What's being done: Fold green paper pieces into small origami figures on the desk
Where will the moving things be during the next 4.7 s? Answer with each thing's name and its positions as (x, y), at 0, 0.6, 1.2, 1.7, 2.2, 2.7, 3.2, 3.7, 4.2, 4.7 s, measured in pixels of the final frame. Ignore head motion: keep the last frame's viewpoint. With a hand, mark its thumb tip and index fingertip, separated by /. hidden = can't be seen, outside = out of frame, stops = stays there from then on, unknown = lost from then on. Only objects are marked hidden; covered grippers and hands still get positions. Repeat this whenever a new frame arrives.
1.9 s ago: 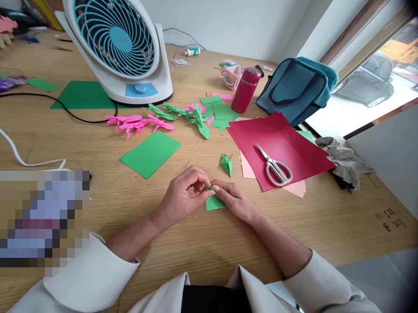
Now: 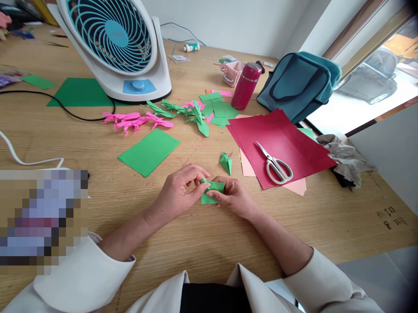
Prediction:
left hand: (207, 183)/(204, 189) (206, 183)/(201, 190) (206, 183)/(202, 192) (207, 183)/(201, 192) (203, 184)/(202, 193) (205, 183)/(201, 192) (209, 186)/(206, 188) (206, 183)/(208, 186) (212, 187)/(213, 187) (211, 187)/(211, 189)
right hand: (205, 194)/(211, 195) (207, 195)/(214, 197) (207, 195)/(216, 197) (207, 192)/(209, 194) (203, 194)/(211, 197) (206, 192)/(212, 196) (211, 185)/(213, 189) (209, 188)/(215, 190) (206, 190)/(217, 192) (205, 192)/(217, 193)

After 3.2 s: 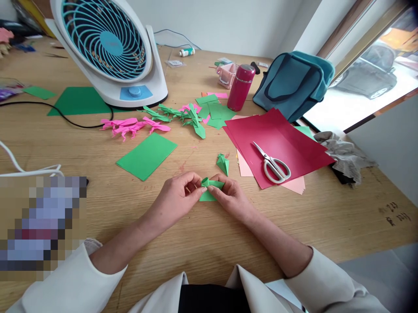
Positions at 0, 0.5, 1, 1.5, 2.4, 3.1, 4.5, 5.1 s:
right hand: (206, 187)/(210, 191) (205, 189)/(212, 191) (202, 192)/(214, 194) (201, 194)/(213, 195) (202, 195)/(210, 194) (204, 190)/(210, 194) (202, 194)/(207, 198) (203, 189)/(210, 194)

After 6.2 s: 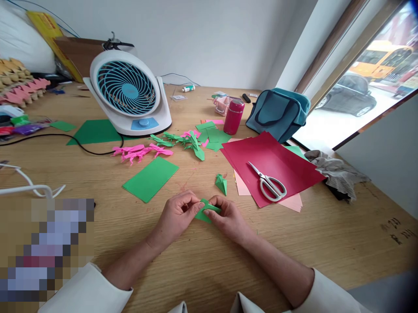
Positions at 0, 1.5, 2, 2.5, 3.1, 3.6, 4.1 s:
left hand: (202, 202)/(198, 212) (208, 208)/(208, 208) (206, 210)/(203, 206) (203, 199)/(205, 201) (205, 208)/(205, 200) (204, 205)/(202, 203) (202, 207)/(202, 208)
right hand: (204, 210)/(207, 211) (200, 217)/(207, 223) (207, 206)/(208, 203) (208, 203)/(210, 199) (207, 204)/(208, 199) (209, 204)/(209, 201) (208, 207)/(210, 205)

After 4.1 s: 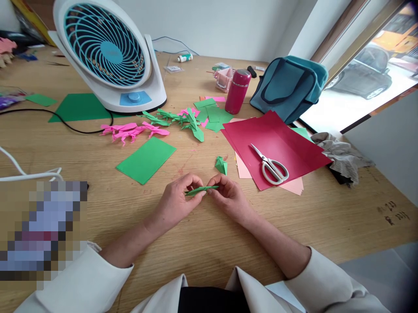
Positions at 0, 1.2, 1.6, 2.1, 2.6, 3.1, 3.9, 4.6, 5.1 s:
small green folding paper: (201, 190) (199, 190) (199, 191) (199, 197) (200, 195) (202, 200) stops
left hand: (201, 190)/(201, 191) (198, 190)/(201, 189) (200, 191)/(199, 188) (196, 195)/(200, 188) (197, 197)/(203, 197) (196, 196)/(202, 198) (198, 198)/(201, 200) (197, 199)/(199, 202) (196, 204)/(203, 206)
right hand: (206, 190)/(209, 188) (210, 191)/(208, 191) (210, 192)/(211, 192) (212, 198)/(210, 201) (211, 197)/(208, 199) (219, 185)/(214, 187) (208, 201)/(208, 198) (207, 200)/(208, 200) (208, 205)/(205, 207)

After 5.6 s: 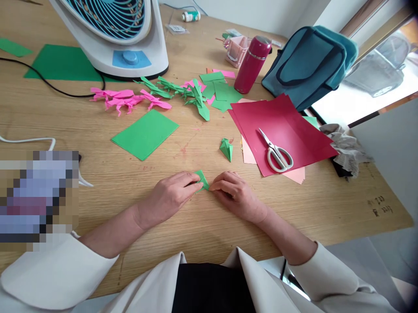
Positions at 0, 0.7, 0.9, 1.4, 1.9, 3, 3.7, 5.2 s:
small green folding paper: (202, 180) (201, 180) (200, 180) (202, 181) (207, 187) stops
left hand: (195, 187)/(204, 188) (193, 189)/(204, 188) (192, 191)/(206, 188) (195, 191)/(206, 189) (203, 186)/(202, 190) (204, 189)/(206, 192) (204, 188)/(205, 192) (201, 187)/(205, 189)
right hand: (216, 189)/(210, 192) (223, 195)/(208, 192) (223, 195)/(208, 191) (223, 193)/(212, 194) (211, 191)/(211, 191) (215, 189)/(216, 195) (217, 190)/(218, 195) (218, 198)/(215, 199)

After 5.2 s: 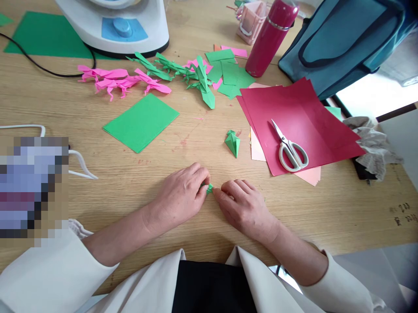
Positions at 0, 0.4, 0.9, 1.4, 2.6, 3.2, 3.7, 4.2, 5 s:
left hand: (202, 185)/(206, 188) (206, 186)/(206, 187) (202, 184)/(206, 188) (202, 184)/(207, 187) (205, 181)/(207, 185) (206, 178)/(209, 180) (207, 180)/(211, 185) (211, 184)/(212, 189) (212, 186)/(213, 189)
right hand: (220, 198)/(216, 199) (219, 198)/(216, 198) (221, 197)/(220, 200) (220, 198)/(216, 194) (215, 188)/(217, 185) (213, 185)/(216, 191) (219, 184)/(217, 188) (222, 185)/(218, 188) (222, 187)/(221, 190)

